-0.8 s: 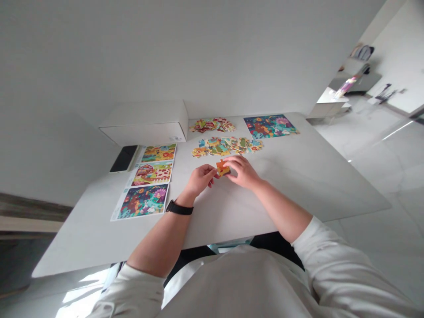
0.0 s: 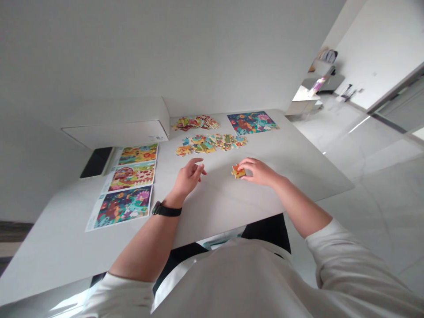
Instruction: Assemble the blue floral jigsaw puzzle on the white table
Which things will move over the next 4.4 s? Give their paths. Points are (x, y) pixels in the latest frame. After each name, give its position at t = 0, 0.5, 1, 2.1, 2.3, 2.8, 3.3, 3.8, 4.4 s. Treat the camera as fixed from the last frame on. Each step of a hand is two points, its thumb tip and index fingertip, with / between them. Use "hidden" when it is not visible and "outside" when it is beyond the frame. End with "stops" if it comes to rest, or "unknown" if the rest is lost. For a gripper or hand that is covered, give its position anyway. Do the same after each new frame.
orange puzzle piece: (238, 171) (258, 181) stops
left hand: (205, 165)/(203, 161) (193, 160)/(192, 157) (187, 159)/(191, 161) (183, 154)/(181, 170) (181, 153)/(183, 170) (198, 160)/(199, 167) (206, 167)/(202, 173) (205, 167)/(203, 174) (205, 167)/(201, 171)
right hand: (242, 178)/(237, 172) (261, 187)/(256, 183) (257, 176)/(255, 177) (202, 150)/(208, 143) (207, 152)/(211, 144) (219, 170)/(212, 155) (216, 170)/(215, 155) (216, 170)/(216, 164) (217, 174)/(215, 153)

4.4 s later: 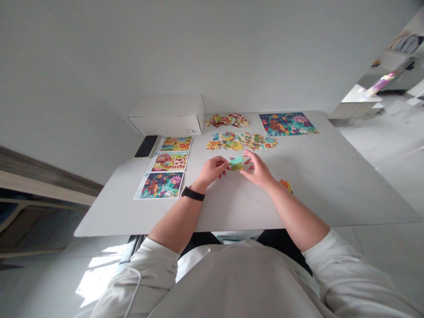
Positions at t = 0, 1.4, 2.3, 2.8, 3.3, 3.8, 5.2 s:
teal and olive puzzle piece: (237, 163) (234, 192) stops
left hand: (231, 163)/(227, 166) (217, 170)/(218, 162) (215, 157)/(213, 165) (214, 154)/(209, 165) (213, 153)/(210, 164) (214, 154)/(209, 164) (233, 172)/(230, 175)
right hand: (242, 172)/(242, 151) (241, 198)/(235, 192) (245, 167)/(241, 163) (232, 150)/(232, 143) (232, 152)/(229, 143) (234, 150)/(230, 142) (243, 179)/(239, 162)

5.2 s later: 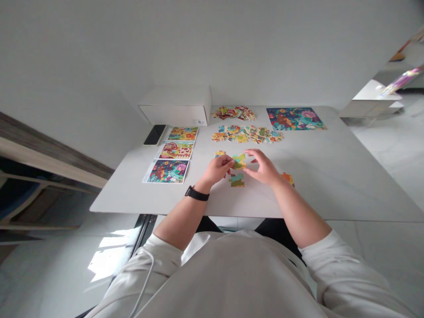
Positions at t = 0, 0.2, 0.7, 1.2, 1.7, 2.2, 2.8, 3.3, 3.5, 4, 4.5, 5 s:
green and yellow puzzle piece: (239, 162) (238, 162) (241, 163) (249, 161) (249, 181) (248, 181) (248, 180) stops
left hand: (236, 162)/(232, 165) (236, 162)/(232, 165) (236, 165)/(236, 163) (237, 172)/(237, 168) (239, 187)/(243, 178) (239, 187)/(243, 178) (237, 183)/(240, 183) (238, 177)/(239, 178) (233, 162)/(233, 164) (216, 147)/(220, 154) (214, 147)/(216, 146) (216, 147)/(219, 146)
right hand: (245, 169)/(242, 152) (246, 168)/(240, 155) (246, 168)/(239, 160) (252, 167)/(246, 161) (253, 185)/(247, 181) (252, 185)/(247, 181) (249, 184)/(243, 182) (247, 184)/(240, 178) (254, 172)/(247, 167) (261, 150)/(256, 150) (245, 143)/(239, 138) (243, 148)/(241, 140)

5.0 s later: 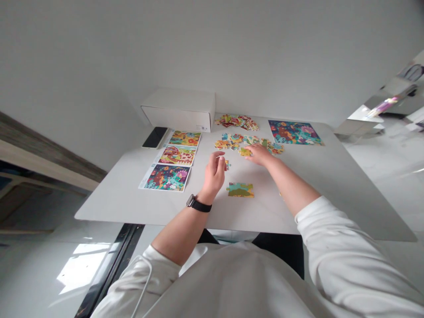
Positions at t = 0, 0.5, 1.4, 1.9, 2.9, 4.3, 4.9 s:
yellow puzzle piece: (246, 153) (250, 162) (245, 170) (247, 174) (261, 190) stops
left hand: (223, 157)/(224, 155) (242, 169)/(236, 166) (247, 176)/(238, 175) (248, 174)/(239, 180) (245, 195)/(250, 186) (243, 195)/(252, 191) (245, 196)/(251, 192)
right hand: (246, 158)/(243, 150) (252, 170)/(250, 154) (247, 177)/(248, 176) (249, 174)/(249, 172) (257, 188)/(256, 182) (262, 177)/(263, 167) (257, 191)/(250, 179)

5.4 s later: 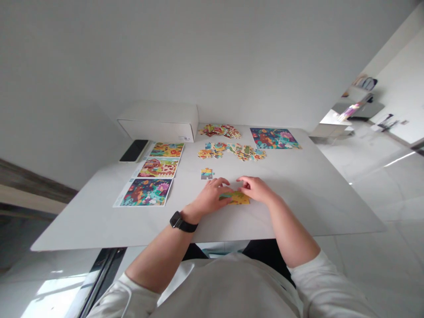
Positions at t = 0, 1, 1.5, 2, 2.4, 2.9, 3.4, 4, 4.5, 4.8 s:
cream puzzle piece with green patches: hidden (237, 142) (250, 129) (232, 165) (230, 165) (228, 165) (228, 165) (240, 159) (239, 159) (230, 163)
left hand: (231, 198)/(234, 193) (200, 164)/(206, 180) (204, 164)/(209, 179) (229, 169)/(224, 166) (228, 171)/(222, 172) (226, 169)/(221, 174) (227, 169)/(222, 175) (201, 151)/(194, 162) (201, 155)/(197, 157) (210, 168)/(209, 163)
right hand: (240, 190)/(235, 183) (230, 153)/(237, 145) (247, 123)/(245, 125) (234, 162)/(239, 164) (231, 166)/(235, 168) (230, 170)/(235, 164) (232, 172)/(232, 168) (243, 165)/(243, 159) (242, 164)/(240, 161) (232, 167)/(229, 164)

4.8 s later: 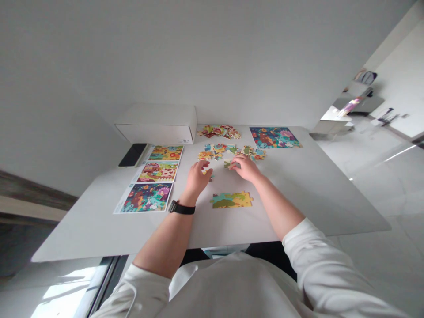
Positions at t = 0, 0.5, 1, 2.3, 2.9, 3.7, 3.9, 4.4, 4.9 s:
blue puzzle piece: hidden hidden hidden hidden hidden hidden (212, 138) (234, 151) (240, 168)
left hand: (211, 170)/(210, 165) (210, 179)/(214, 173) (210, 179)/(213, 172) (218, 166)/(212, 183) (219, 166)/(216, 186) (224, 170)/(225, 188) (224, 170)/(225, 187) (223, 172)/(223, 176) (223, 172)/(223, 173)
right hand: (233, 167)/(230, 165) (233, 168)/(228, 168) (235, 168)/(230, 166) (225, 151)/(223, 148) (213, 152)/(209, 145) unknown

